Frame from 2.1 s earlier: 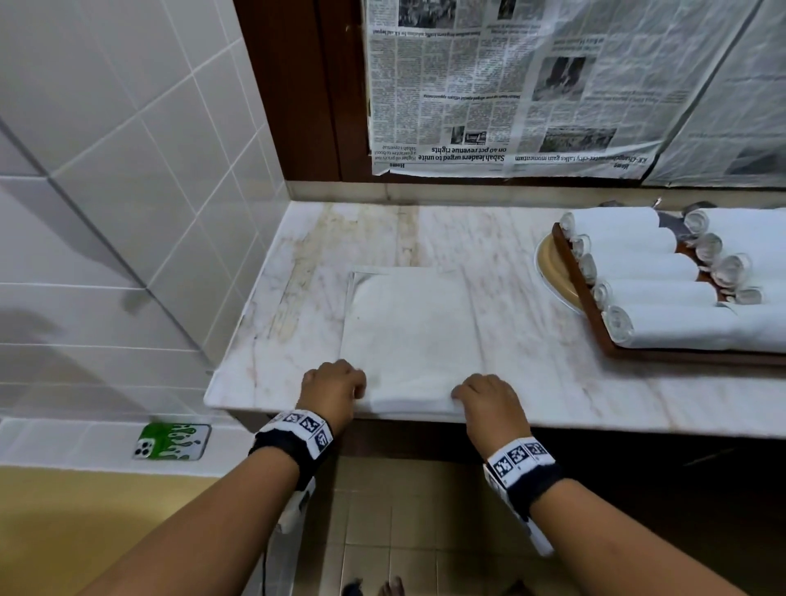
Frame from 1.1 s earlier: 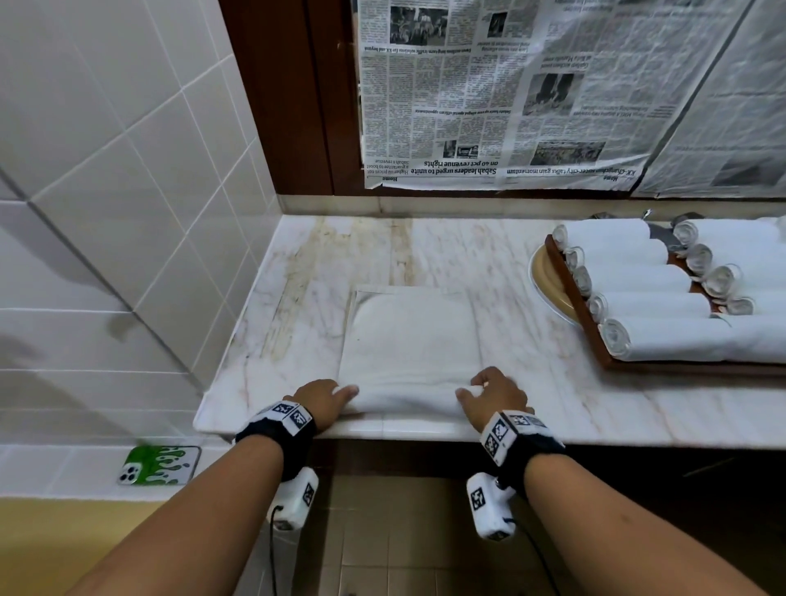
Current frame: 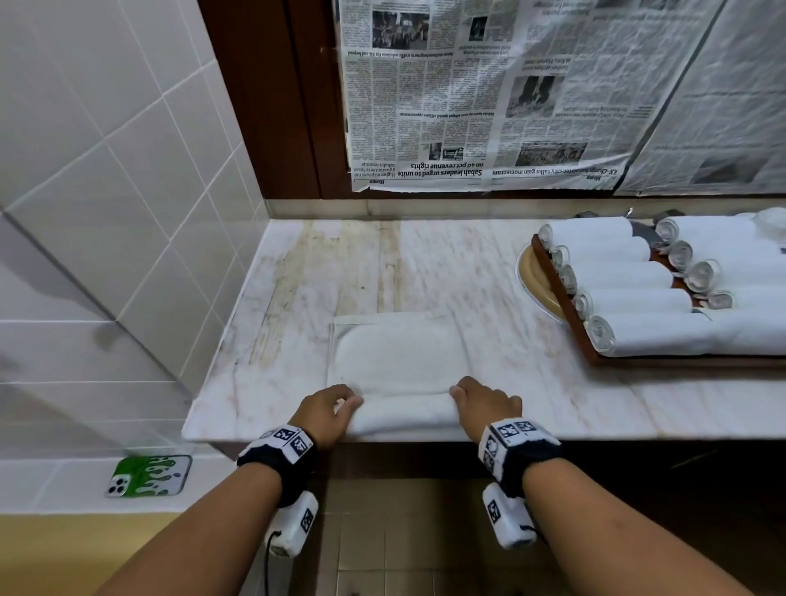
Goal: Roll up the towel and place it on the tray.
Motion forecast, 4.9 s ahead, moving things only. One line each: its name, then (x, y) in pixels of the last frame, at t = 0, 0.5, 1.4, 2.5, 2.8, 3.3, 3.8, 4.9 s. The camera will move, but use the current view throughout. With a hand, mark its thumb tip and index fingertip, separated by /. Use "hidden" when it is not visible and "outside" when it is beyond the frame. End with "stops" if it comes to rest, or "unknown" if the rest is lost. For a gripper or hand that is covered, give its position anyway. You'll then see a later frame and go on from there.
off-white hand towel: (399, 379) (393, 388) (404, 397) (412, 411) (402, 411) (403, 405) (403, 410) (400, 402)
left hand: (357, 397)/(355, 407) (340, 396)/(343, 397) (410, 439)/(382, 410) (386, 406)/(368, 409) (381, 470)/(363, 418) (390, 421)/(371, 399) (374, 488)/(372, 417) (362, 468)/(356, 397)
right hand: (461, 392)/(457, 395) (459, 465)/(446, 429) (456, 463)/(443, 423) (464, 449)/(449, 415) (455, 410)/(446, 402) (464, 478)/(449, 416) (457, 443)/(450, 413) (443, 403)/(438, 383)

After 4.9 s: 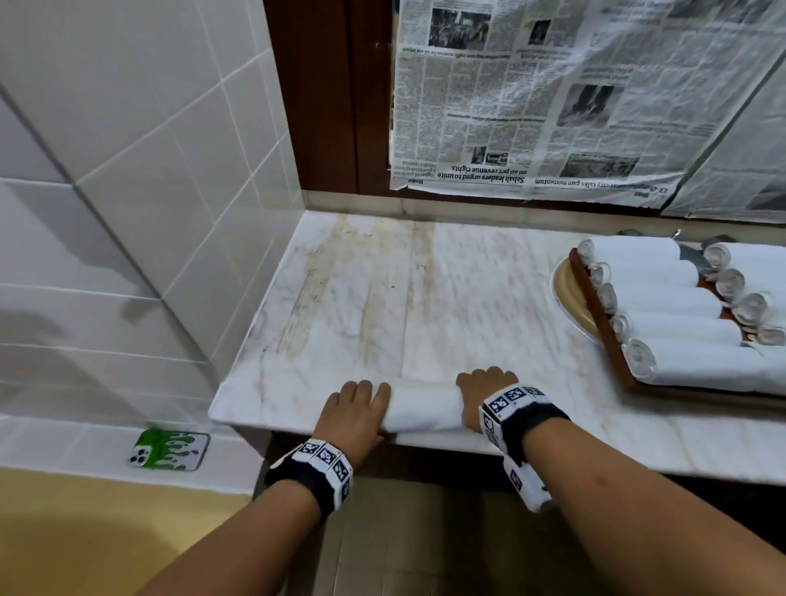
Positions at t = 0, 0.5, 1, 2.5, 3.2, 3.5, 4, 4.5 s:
off-white hand towel: (424, 407) (429, 396) (418, 354) (742, 283) (716, 296) (735, 317) (568, 333) (467, 327)
wooden tray of rolled white towels: (720, 320) (720, 320) (720, 320) (720, 320) (727, 331) (743, 353) (565, 367) (464, 360)
left hand: (381, 469)/(380, 396) (399, 403)/(393, 358) (440, 334)/(431, 368) (647, 260)/(591, 256) (651, 287)/(606, 278) (644, 300)/(607, 319) (480, 311)/(442, 337) (383, 314)/(356, 352)
right hand: (468, 413)/(464, 392) (459, 433)/(465, 388) (441, 403)/(457, 374) outside outside outside (670, 349)/(672, 370) (566, 334)/(579, 333)

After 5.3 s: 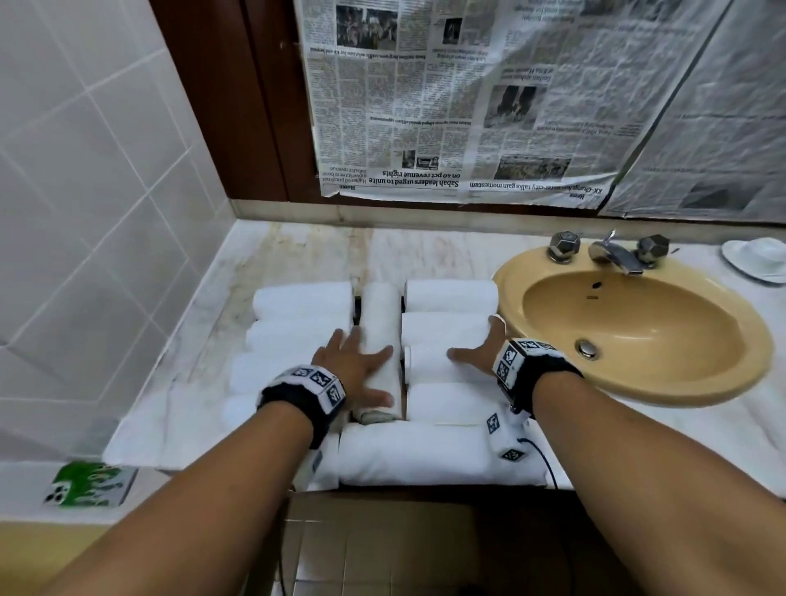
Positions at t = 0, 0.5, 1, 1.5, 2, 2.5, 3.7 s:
off-white hand towel: (379, 350) (379, 350) (379, 350) (379, 350) (376, 344) (376, 335) (298, 302)
wooden tray of rolled white towels: (383, 379) (383, 379) (383, 379) (383, 379) (377, 378) (371, 376) (283, 330)
left hand: (393, 402)/(390, 347) (367, 349)/(321, 314) (318, 350)/(281, 319) (325, 362)/(286, 325) (404, 503)/(398, 387) (386, 485)/(392, 383) (221, 368)/(196, 329)
right hand: (448, 351)/(497, 316) (452, 316)/(490, 285) (439, 336)/(476, 295) (453, 383)/(507, 330) (439, 313)/(459, 270) (436, 317)/(454, 304) (358, 382)/(402, 342)

